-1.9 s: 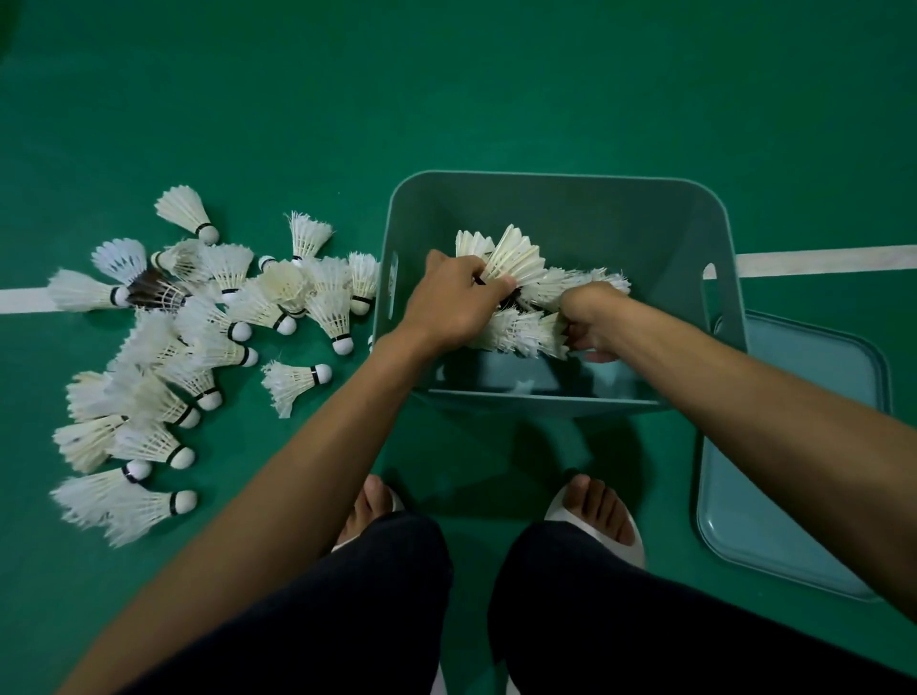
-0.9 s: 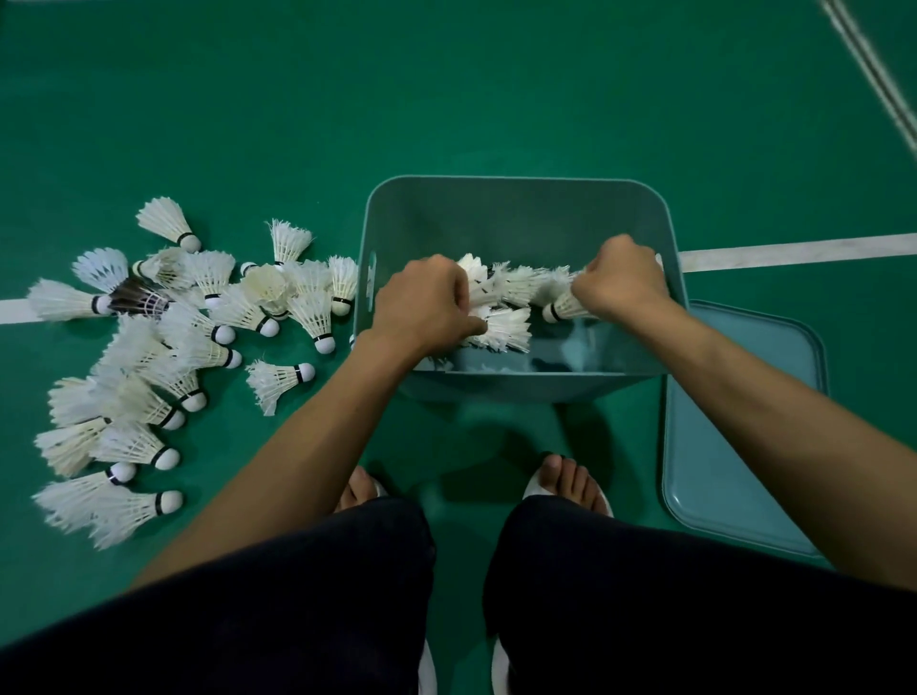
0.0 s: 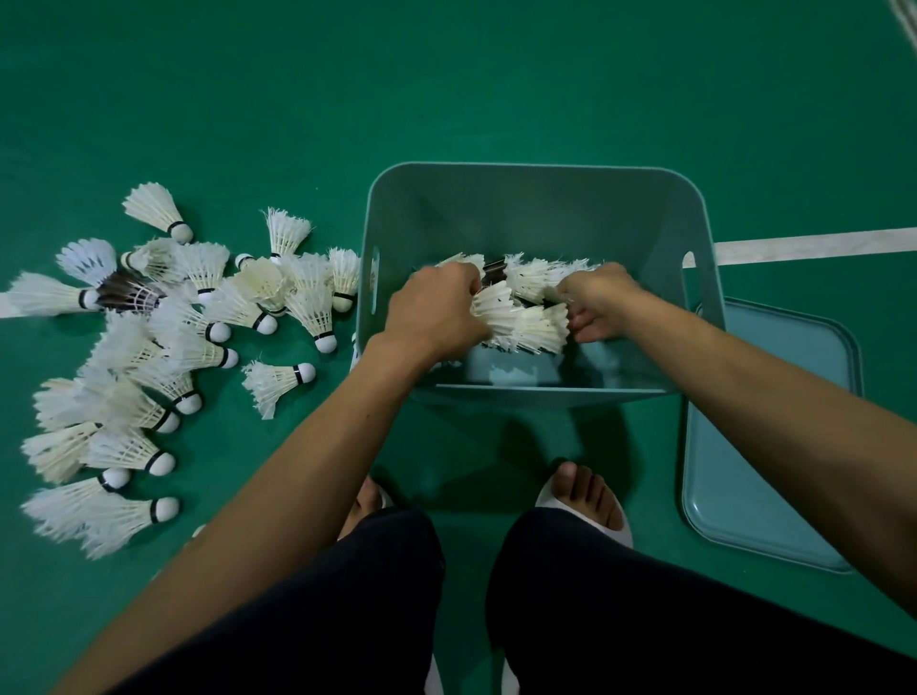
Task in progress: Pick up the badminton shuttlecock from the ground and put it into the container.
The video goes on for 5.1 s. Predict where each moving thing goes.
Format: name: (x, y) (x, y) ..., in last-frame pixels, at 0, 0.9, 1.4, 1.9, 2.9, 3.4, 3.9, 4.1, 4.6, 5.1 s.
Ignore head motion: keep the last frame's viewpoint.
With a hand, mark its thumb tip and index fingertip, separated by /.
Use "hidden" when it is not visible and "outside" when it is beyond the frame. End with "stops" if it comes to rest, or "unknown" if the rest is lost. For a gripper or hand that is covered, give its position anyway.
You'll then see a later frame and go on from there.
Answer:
white feather shuttlecock: (491, 301) (579, 332) (569, 318) (571, 317) (571, 317) (571, 317) (571, 317) (571, 317) (571, 317) hidden
pale blue shuttlecock: hidden hidden hidden hidden (339, 363) (349, 375) (291, 371) (245, 353) (602, 263) (598, 313)
white feather shuttlecock: (277, 383) (277, 383) (277, 383) (277, 383) (270, 372) (298, 304) (110, 347) (130, 302) (431, 211) (477, 283)
white feather shuttlecock: (315, 315) (315, 315) (315, 315) (315, 315) (315, 315) (343, 313) (223, 322) (183, 290) (473, 228) hidden
left hand: (481, 328)/(476, 299) (458, 329)/(479, 315) (462, 334)/(481, 323) (469, 322)/(493, 302) (269, 340)/(279, 382) (359, 308)/(340, 338) (256, 313)/(240, 355) (194, 281)/(212, 348) (499, 230)/(443, 289) (520, 321)/(469, 322)
right hand: (559, 295)/(567, 305) (582, 321)/(586, 316) (571, 310)/(567, 305) (608, 270)/(614, 285) (333, 393)/(357, 340) (341, 422)/(348, 358) (289, 442)/(273, 375) (257, 402)/(247, 372) (632, 246)/(633, 235) (610, 295)/(619, 291)

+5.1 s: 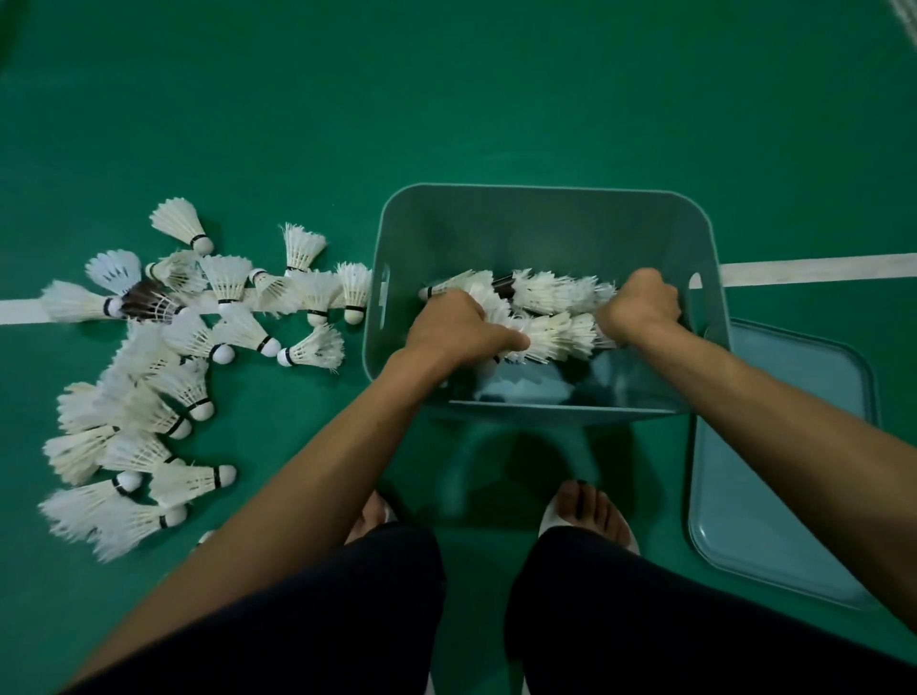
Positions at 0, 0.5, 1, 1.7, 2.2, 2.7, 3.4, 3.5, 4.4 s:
white feather shuttlecock: (483, 301) (481, 295) (482, 299) (481, 296) (477, 291) (495, 294) (491, 283) (487, 273) (463, 258)
left hand: (526, 339)/(475, 339) (522, 339)/(482, 343) (523, 346)/(485, 349) (523, 344)/(483, 342) (523, 349)/(482, 341) (541, 366)/(505, 345) (520, 357)/(491, 337) (521, 347)/(491, 327) (443, 291)/(425, 246)
right hand: (617, 314)/(626, 310) (605, 314)/(599, 324) (616, 332)/(608, 333) (608, 363)/(616, 332) (623, 341)/(615, 330) (612, 329)/(602, 313) (539, 309)/(537, 317) (509, 330)/(511, 336) (487, 365)/(480, 374)

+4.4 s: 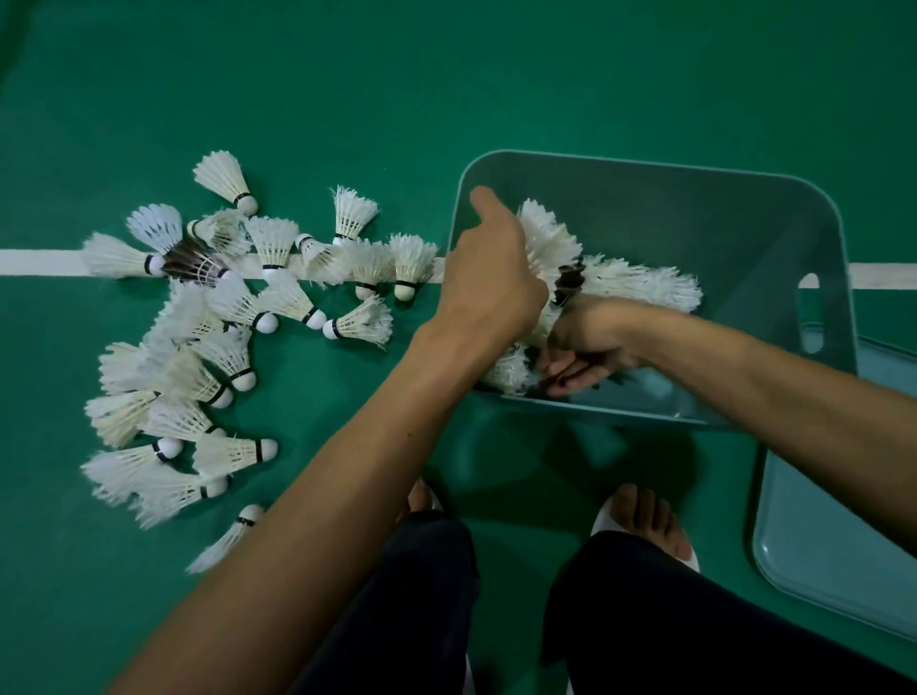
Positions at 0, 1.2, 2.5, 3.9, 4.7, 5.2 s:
white feather shuttlecock: (546, 238) (538, 318) hidden hidden hidden hidden
narrow white feather shuttlecock: (225, 540) hidden (183, 566) (205, 498) (496, 223) (568, 253)
white feather shuttlecock: (234, 454) (234, 454) (234, 454) (239, 400) (529, 226) (580, 270)
white feather shuttlecock: hidden hidden hidden (289, 461) (602, 350) (574, 372)
left hand: (521, 274)/(506, 222) (507, 370)/(504, 376) (299, 525)/(261, 497) (238, 389)/(225, 436) (544, 254)/(511, 209) (590, 291)/(560, 243)
right hand: (552, 357)/(546, 367) (547, 363)/(547, 368) (292, 448)/(286, 439) (279, 420)/(281, 424) (628, 332)/(641, 323) (595, 350)/(593, 356)

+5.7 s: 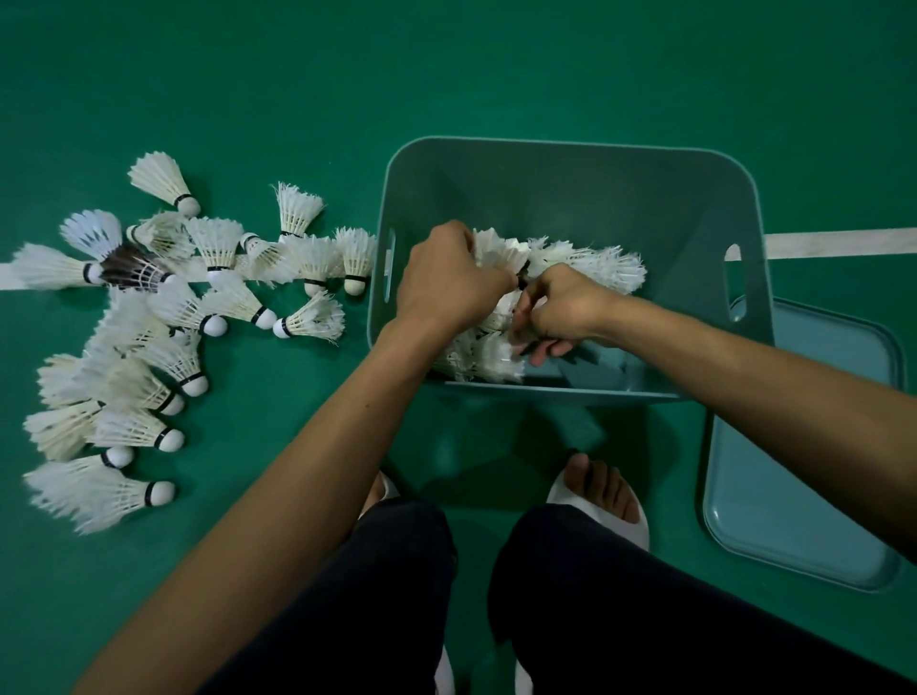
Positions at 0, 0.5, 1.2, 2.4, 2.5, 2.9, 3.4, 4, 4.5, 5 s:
white feather shuttlecock: (241, 301) (241, 301) (241, 301) (241, 301) (241, 301) (241, 301) (241, 301) (241, 301) (241, 301) (228, 280)
narrow white feather shuttlecock: (489, 246) (561, 318) (527, 356) (524, 360) (524, 360) (524, 360) hidden hidden hidden hidden
white feather shuttlecock: (506, 258) (502, 258) (497, 259) (576, 305) (576, 331) (571, 358) (547, 368) hidden hidden hidden
left hand: (523, 282)/(484, 267) (569, 348)/(558, 306) (482, 299)/(509, 287) (550, 314)/(525, 304) (544, 314)/(526, 308) (457, 347)/(482, 357) (450, 356)/(466, 370) (424, 284)/(441, 277) (256, 369)/(261, 366) (248, 289)/(247, 317)
right hand: (518, 341)/(521, 331) (557, 314)/(570, 313) (551, 361)/(550, 356) (563, 272)/(610, 293) (573, 316)/(609, 313) (579, 349)/(596, 357) (555, 369)/(560, 376) (488, 228)/(489, 282) (299, 372)/(299, 356) (285, 358)/(288, 346)

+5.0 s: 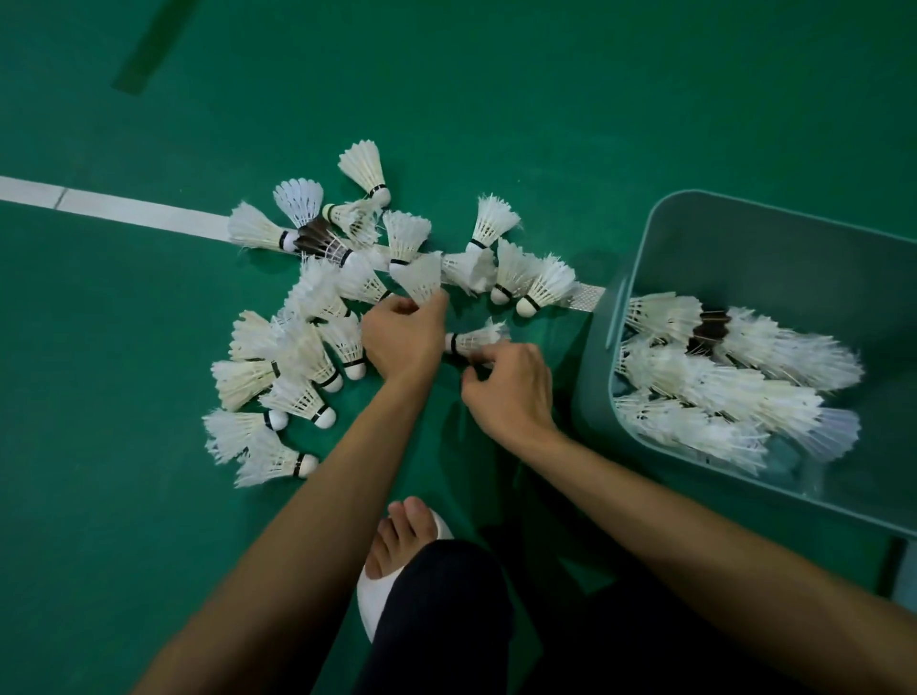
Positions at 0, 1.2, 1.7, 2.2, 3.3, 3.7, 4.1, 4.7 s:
white feather shuttlecock: (479, 341) (577, 327) (861, 408) (753, 447) (826, 476) hidden hidden hidden
white feather shuttlecock: (420, 279) (546, 229) (911, 310) (788, 356) (746, 420) (731, 358) (738, 368) (880, 415)
white feather shuttlecock: (467, 269) hidden hidden hidden (895, 471) (813, 467) (771, 463) hidden
left hand: (440, 293)/(432, 321) (560, 285)/(524, 327) (896, 357)/(809, 360) (785, 384)/(736, 405) (861, 445)/(746, 397) (717, 408)/(736, 340) (727, 410)/(737, 340) (858, 478)/(842, 411)
right hand: (467, 372)/(464, 359) (637, 376)/(602, 369) outside/(911, 385) (791, 455)/(796, 443) (911, 437)/outside (846, 459)/(856, 473) (801, 456)/(814, 467) (875, 417)/(894, 427)

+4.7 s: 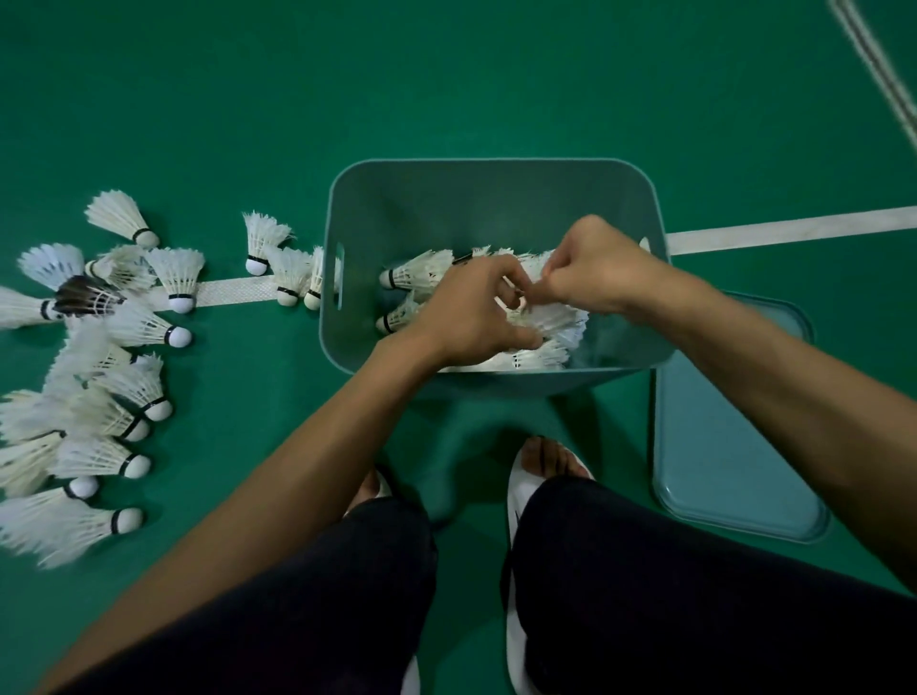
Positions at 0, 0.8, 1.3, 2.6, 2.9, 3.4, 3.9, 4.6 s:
white feather shuttlecock: (542, 294) (562, 360) stops
white feather shuttlecock: (262, 242) (262, 242) (262, 242) (262, 242) (262, 242) (262, 230) (158, 268) (447, 287)
white feather shuttlecock: (289, 275) (289, 275) (289, 275) (289, 275) (289, 275) (297, 256) (190, 262) (483, 302)
white feather shuttlecock: (315, 278) (315, 278) (315, 278) (315, 278) (315, 278) (317, 259) (213, 262) (453, 245)
left hand: (540, 345)/(521, 300) (444, 359)/(458, 345) (434, 319)/(455, 308) (247, 317)/(249, 319) (261, 331)/(233, 326) (302, 277)/(280, 262) (222, 294)/(202, 298) (472, 335)/(430, 319)
right hand: (539, 296)/(558, 300) (582, 345)/(577, 347) (569, 313)/(582, 297) (209, 237)/(206, 254) (262, 350)/(258, 335) (304, 320)/(301, 296) (229, 306)/(206, 292) (470, 253)/(484, 238)

